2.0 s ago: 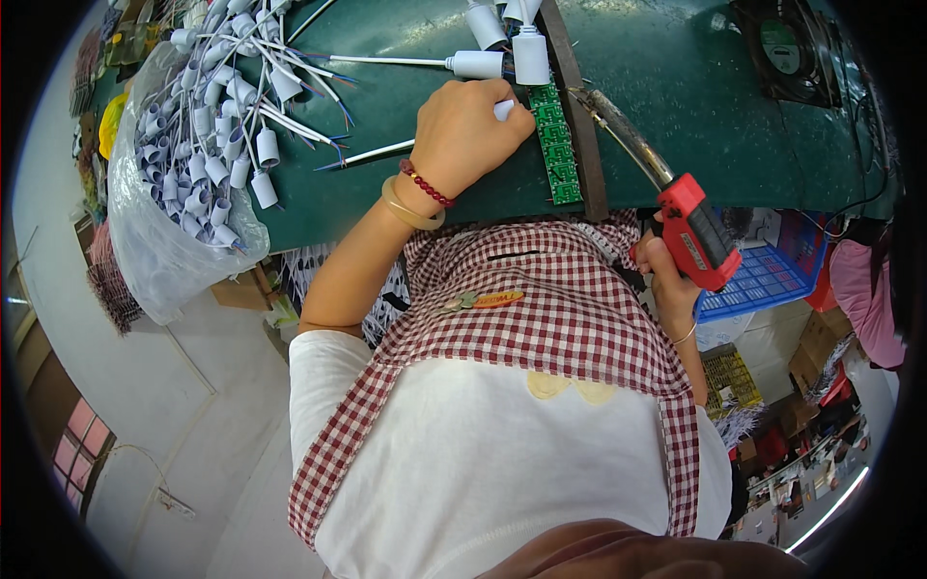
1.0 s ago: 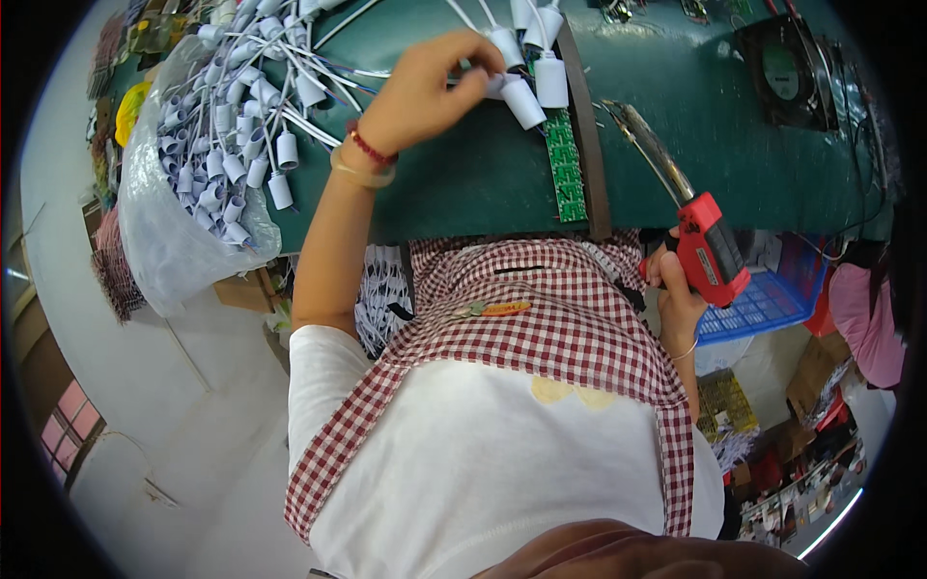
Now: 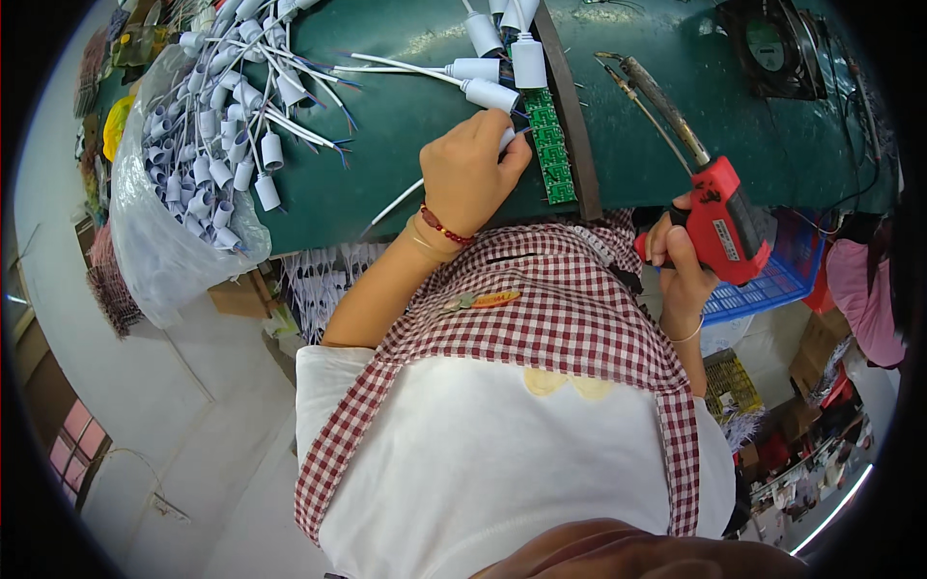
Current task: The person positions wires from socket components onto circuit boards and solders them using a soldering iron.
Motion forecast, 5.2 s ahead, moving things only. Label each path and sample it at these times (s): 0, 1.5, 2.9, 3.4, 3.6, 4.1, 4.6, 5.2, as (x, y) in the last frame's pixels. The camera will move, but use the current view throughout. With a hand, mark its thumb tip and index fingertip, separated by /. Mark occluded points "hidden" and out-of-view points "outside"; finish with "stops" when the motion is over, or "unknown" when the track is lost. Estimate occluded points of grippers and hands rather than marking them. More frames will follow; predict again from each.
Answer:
red soldering gun: (720, 214) (667, 235) (664, 244) (658, 248) (668, 251) (677, 246) (690, 240) (723, 233)
white socket with wire: (501, 142) (504, 140) (508, 137) (509, 137) (508, 138) (509, 139) (508, 137) (543, 110)
left hand: (514, 136)/(504, 134) (517, 139)/(516, 131) (521, 136)/(514, 131) (522, 133)/(510, 136) (519, 135)/(507, 137) (520, 136)/(508, 138) (519, 136)/(506, 136) (526, 113)/(561, 100)
right hand: (673, 228)/(679, 194) (629, 259)/(635, 243) (625, 263)/(634, 252) (621, 266)/(628, 258) (626, 267)/(634, 258) (631, 265)/(638, 256) (645, 256)/(650, 242) (681, 237)/(689, 214)

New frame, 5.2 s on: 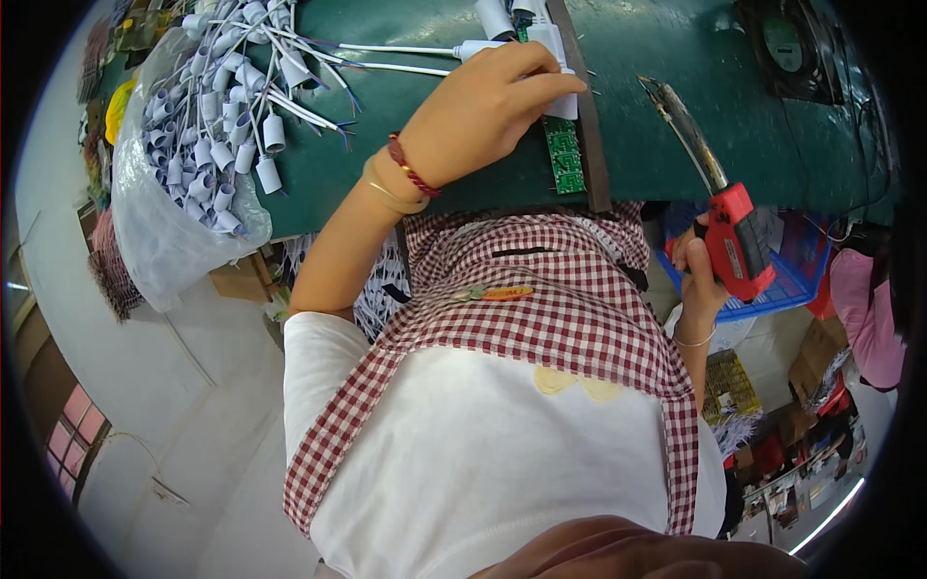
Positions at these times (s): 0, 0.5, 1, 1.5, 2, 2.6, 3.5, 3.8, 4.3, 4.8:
red soldering gun: (734, 236) (738, 239) (691, 166) (677, 164) (682, 176) (693, 178) (705, 251) (688, 192) (706, 187) (728, 196)
white socket with wire: hidden hidden (573, 192) (556, 195) (564, 206) (516, 146) (531, 168) (579, 220) (577, 221) (552, 175)
left hand: (542, 98)/(579, 87) outside (610, 199)/(610, 187) (586, 192)/(588, 178) (587, 203)/(589, 200) (543, 143)/(534, 139) (551, 174)/(548, 162) (591, 212)/(601, 200) (593, 228)/(596, 212) (580, 178)/(567, 170)
right hand: (692, 237)/(701, 214) (695, 236)/(704, 212) (616, 204)/(648, 153) (608, 199)/(629, 169) (605, 217)/(621, 201) (624, 199)/(637, 182) (647, 266)/(661, 236) (617, 222)/(625, 201) (626, 212)/(646, 183) (653, 200)/(659, 191)

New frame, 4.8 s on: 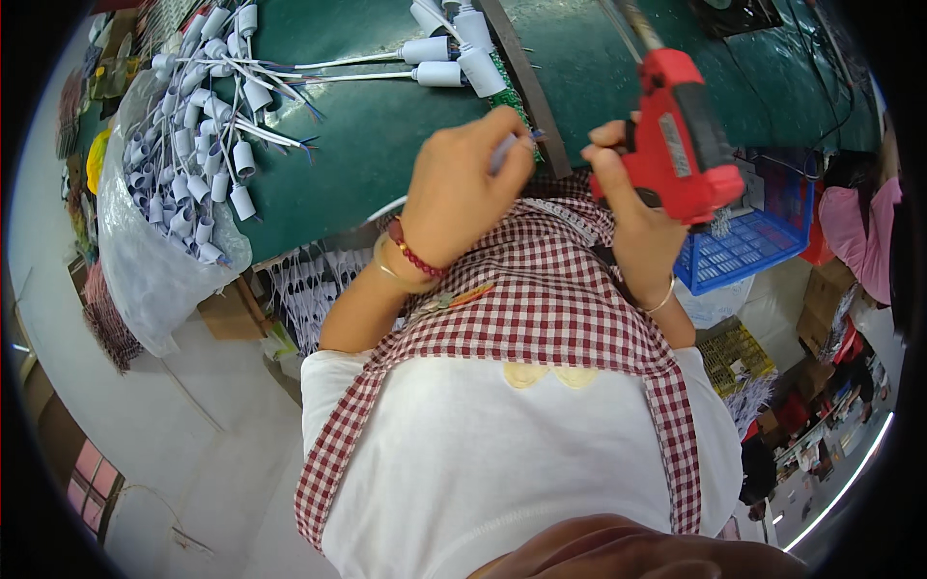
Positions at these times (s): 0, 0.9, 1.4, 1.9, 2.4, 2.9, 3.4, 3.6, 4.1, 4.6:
red soldering gun: (679, 127) (656, 205) (641, 212) (641, 217) (652, 216) (657, 214) (671, 205) (671, 205) (671, 206) (679, 197)
white socket with wire: (503, 152) (469, 124) (468, 121) (471, 118) (472, 118) (473, 117) (471, 118) (470, 118) (471, 120) (468, 131)
left hand: (529, 148)/(517, 145) (487, 122)/(476, 119) stops
right hand: (604, 151)/(608, 140) (614, 234)/(622, 209) (603, 237)/(611, 218) (603, 240)/(612, 230) (612, 238)/(620, 225) (612, 238)/(621, 224) (627, 229)/(633, 208) (627, 230)/(633, 208) (626, 228)/(633, 206) (637, 213)/(641, 205)

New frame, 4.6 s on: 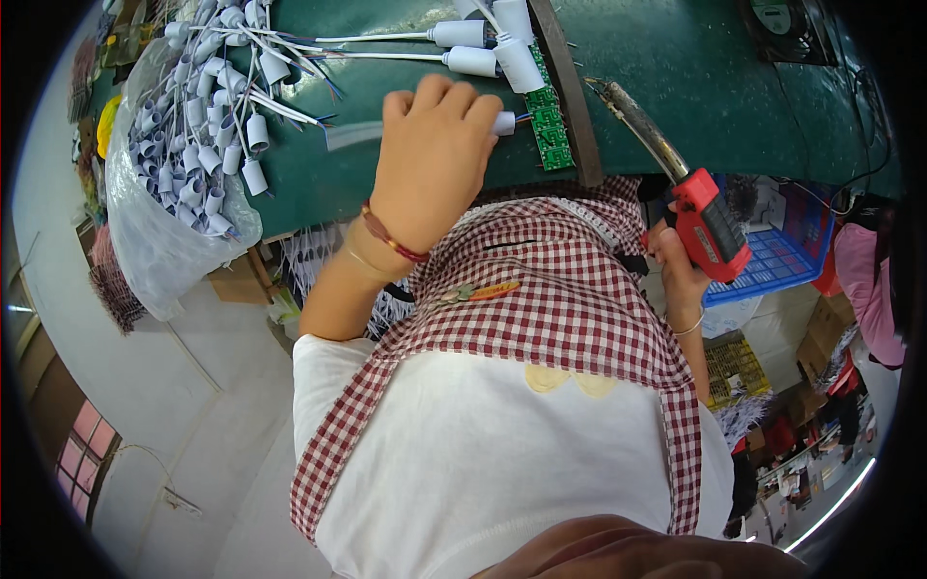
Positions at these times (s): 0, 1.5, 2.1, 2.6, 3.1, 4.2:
red soldering gun: (705, 219) (732, 196) (731, 197) (738, 187) (741, 176) (664, 125)
white socket with wire: (497, 124) (489, 95) stops
white socket with wire: hidden hidden hidden hidden (210, 109) (515, 169)
bunch of white wired sockets: hidden (233, 48) (238, 42) (244, 37) (245, 70) hidden
left hand: (485, 129)/(494, 107) (199, 27)/(207, 13) outside (204, 16)/outside (217, 106)/(199, 96) (535, 167)/(525, 162)
right hand: (660, 228)/(666, 220) (684, 204)/(693, 175) (683, 202)/(692, 173) (692, 193)/(699, 166) (690, 184)/(696, 153) (603, 163)/(618, 115)

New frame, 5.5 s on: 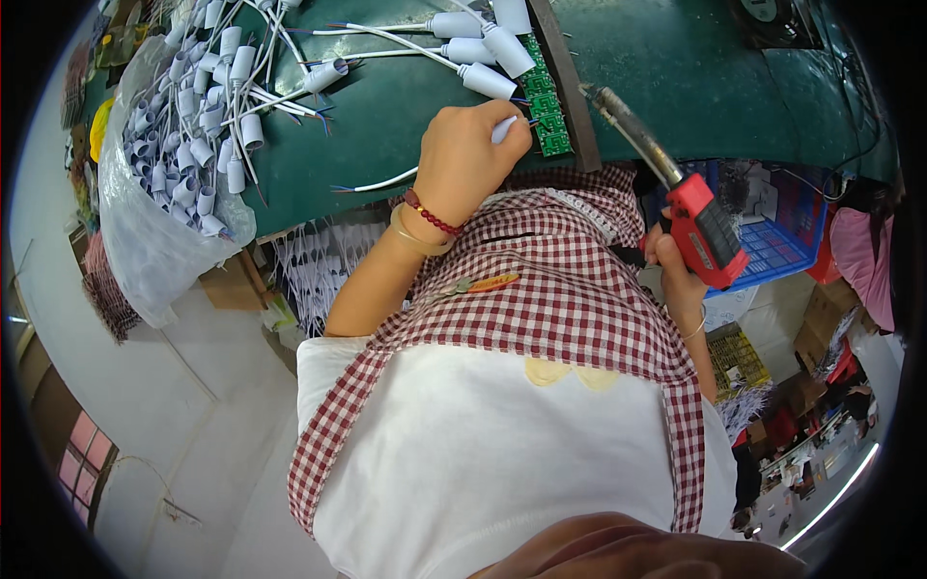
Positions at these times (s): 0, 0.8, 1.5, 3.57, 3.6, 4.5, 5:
red soldering gun: (701, 224) (676, 237) (675, 244) (674, 229) (676, 229) (717, 228) (729, 222)
white socket with wire: (503, 130) (503, 128) (507, 125) (504, 128) (503, 130) (543, 93) (543, 93)
left hand: (519, 120)/(510, 119) (519, 121)/(505, 125) (522, 124)/(505, 131) (518, 123)/(500, 130) (518, 124)/(499, 131) (428, 58)/(451, 23) (337, 72)/(333, 57)
right hand: (660, 236)/(666, 204) (632, 254)/(638, 243) (632, 257)/(640, 243) (634, 246)/(638, 237) (634, 247)/(638, 238) (678, 234)/(683, 201) (686, 227)/(690, 195)

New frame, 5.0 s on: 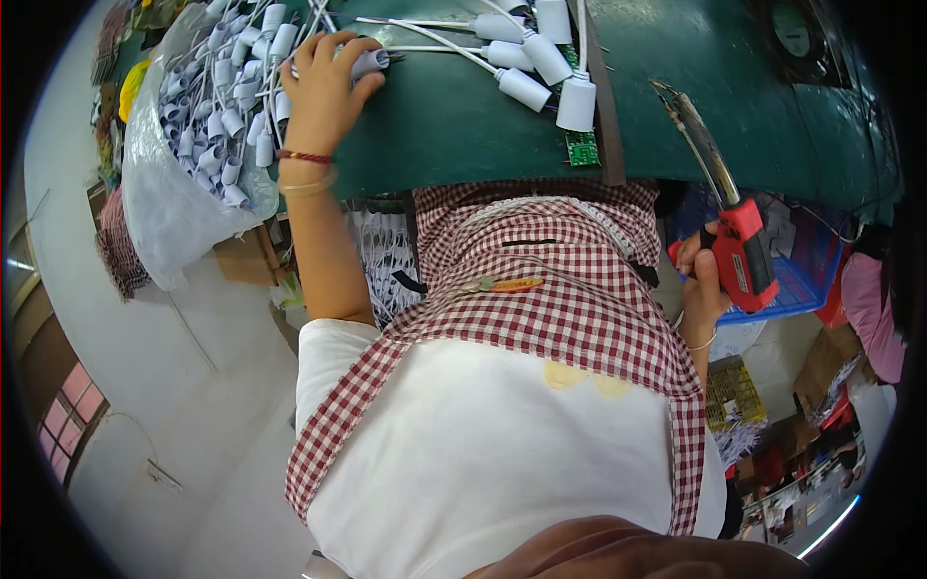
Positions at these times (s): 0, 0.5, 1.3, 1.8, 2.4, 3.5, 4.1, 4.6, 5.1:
red soldering gun: (743, 250) (752, 237) (682, 193) (728, 270) (683, 269) (691, 277) (692, 279) (682, 275) (706, 279)
white socket with wire: (366, 62) (486, 96) (563, 210) (538, 157) (539, 150) stops
left hand: (376, 61)/(373, 46) (519, 92)/(512, 98) (580, 208)/(573, 205) (551, 153)/(537, 150) stops
right hand: (701, 250)/(708, 220) (699, 239)/(714, 198) (606, 213)/(623, 185) (681, 267)/(692, 236) (642, 280)/(652, 273) (649, 288)/(657, 276) (650, 288)/(657, 275) (644, 286)/(652, 274) (662, 284)/(666, 272)

